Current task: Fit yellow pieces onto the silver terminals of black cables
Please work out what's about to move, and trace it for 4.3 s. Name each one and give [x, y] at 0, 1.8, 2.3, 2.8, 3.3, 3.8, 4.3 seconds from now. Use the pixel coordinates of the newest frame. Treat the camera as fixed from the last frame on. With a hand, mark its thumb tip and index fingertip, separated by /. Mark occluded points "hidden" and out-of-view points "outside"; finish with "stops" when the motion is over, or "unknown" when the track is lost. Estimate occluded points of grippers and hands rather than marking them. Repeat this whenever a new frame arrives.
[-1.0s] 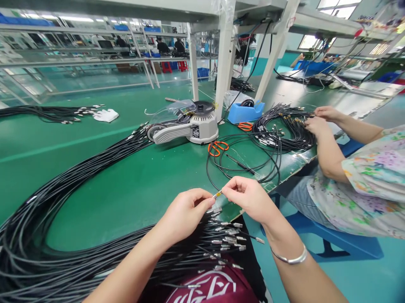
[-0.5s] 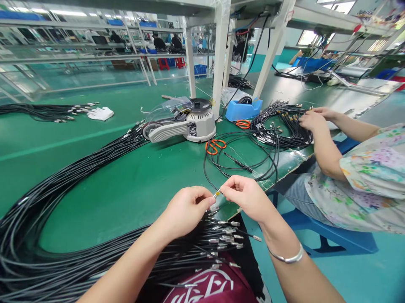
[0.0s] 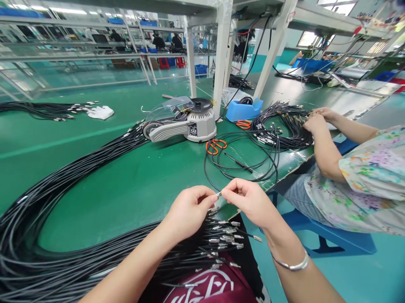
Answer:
bundle of black cables: [16, 229] [16, 229] [16, 229] [16, 229] [16, 229] [33, 247] [25, 261]
left hand: [217, 197]/[217, 207] [154, 238]/[159, 208] unknown
right hand: [222, 193]/[226, 199] [261, 275]/[253, 276] outside outside [182, 302]/[179, 285] outside outside

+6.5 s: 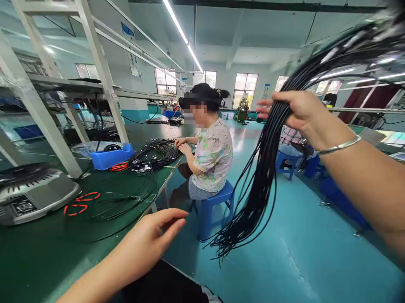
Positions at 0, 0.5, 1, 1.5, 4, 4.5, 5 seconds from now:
bundle of black cables: [269, 147] [252, 147] [232, 154] hidden hidden hidden hidden
left hand: [182, 219]/[186, 217] [217, 211]/[207, 180] [176, 238]/[179, 218] [198, 169]/[187, 162] unknown
right hand: [285, 92]/[275, 105] [294, 74]/[288, 92] unknown

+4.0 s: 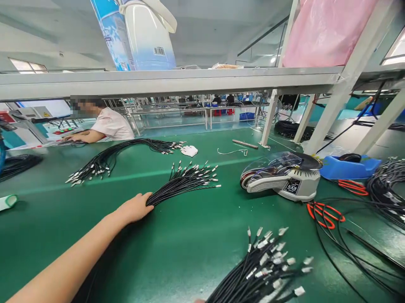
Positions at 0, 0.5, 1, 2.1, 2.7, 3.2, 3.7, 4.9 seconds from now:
bundle of black cables: [95, 274] [85, 281] outside outside outside outside outside outside
left hand: [154, 208]/[155, 198] [202, 204]/[202, 196] [263, 295]/[244, 237] [258, 275]/[245, 264] [252, 272]/[241, 231] [263, 288]/[262, 266] outside outside

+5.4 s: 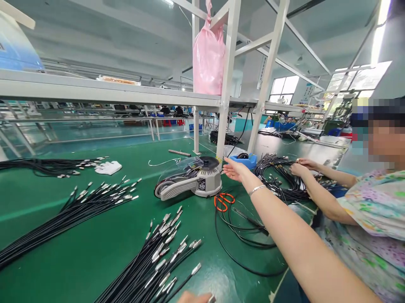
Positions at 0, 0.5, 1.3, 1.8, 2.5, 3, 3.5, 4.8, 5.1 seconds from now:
small yellow tape piece: hidden [229, 180] [206, 299] [204, 299] [204, 295] [204, 289] stops
right hand: [226, 161]/[224, 164] [228, 181]/[225, 184] outside outside/[205, 302] outside/[206, 298] [211, 300]/[203, 289] outside/[203, 294] [206, 297]/outside [208, 297]/outside

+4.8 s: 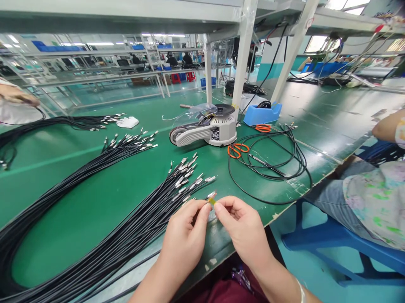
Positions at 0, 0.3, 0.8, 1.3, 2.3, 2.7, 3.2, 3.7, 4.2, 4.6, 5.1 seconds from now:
black cable with silver terminal: [130, 290] [121, 296] outside [115, 295] outside [124, 301] outside outside outside outside outside
black cable with silver terminal: hidden hidden hidden hidden [143, 283] [143, 283] [143, 283] [143, 283] [143, 283] [143, 283] [116, 301]
small yellow tape piece: [212, 202] [213, 202] [216, 212] [223, 217] [237, 229] [242, 231] [245, 231] [244, 232] [246, 242] [245, 243] hidden
left hand: [211, 207]/[212, 218] [215, 207]/[212, 221] [213, 218]/[207, 236] [224, 224]/[223, 237] [230, 238]/[232, 246] [239, 238]/[236, 247] [246, 238]/[241, 246] [244, 238]/[244, 245] [246, 244]/[246, 262] [242, 244]/[241, 265] [218, 253]/[224, 253]
right hand: [214, 205]/[215, 211] [216, 205]/[216, 211] [218, 212]/[219, 215] [234, 210]/[227, 211] [242, 225]/[245, 230] [247, 228]/[249, 233] [247, 224]/[250, 231] [247, 227]/[250, 235] [248, 236]/[251, 243] [247, 240]/[249, 249] [257, 274]/[264, 292]

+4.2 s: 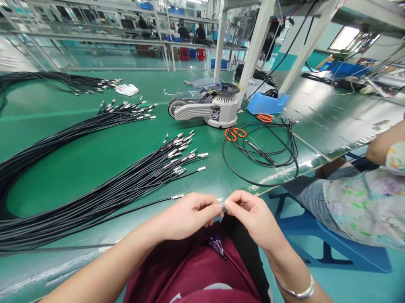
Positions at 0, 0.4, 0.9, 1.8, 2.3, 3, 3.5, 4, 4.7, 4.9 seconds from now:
black cable with silver terminal: [79, 246] [89, 241] [53, 261] hidden hidden hidden hidden hidden hidden hidden
black cable with silver terminal: [123, 213] [123, 213] [96, 221] [165, 182] [126, 193] [36, 218] [6, 223] outside [1, 222] outside
small yellow tape piece: hidden hidden hidden hidden [240, 85] [176, 179] [169, 178] [166, 176] [165, 176] [162, 173]
left hand: [222, 207]/[219, 223] [219, 208]/[215, 225] [196, 211]/[202, 214] [168, 185]/[172, 191] unknown
right hand: [226, 203]/[228, 209] [224, 206]/[225, 213] [227, 234]/[231, 247] [177, 183]/[181, 186] [243, 84]/[242, 89] [181, 184]/[177, 182] [170, 194]/[166, 183] [170, 193]/[166, 183] [167, 191]/[163, 181] [164, 195]/[163, 183]

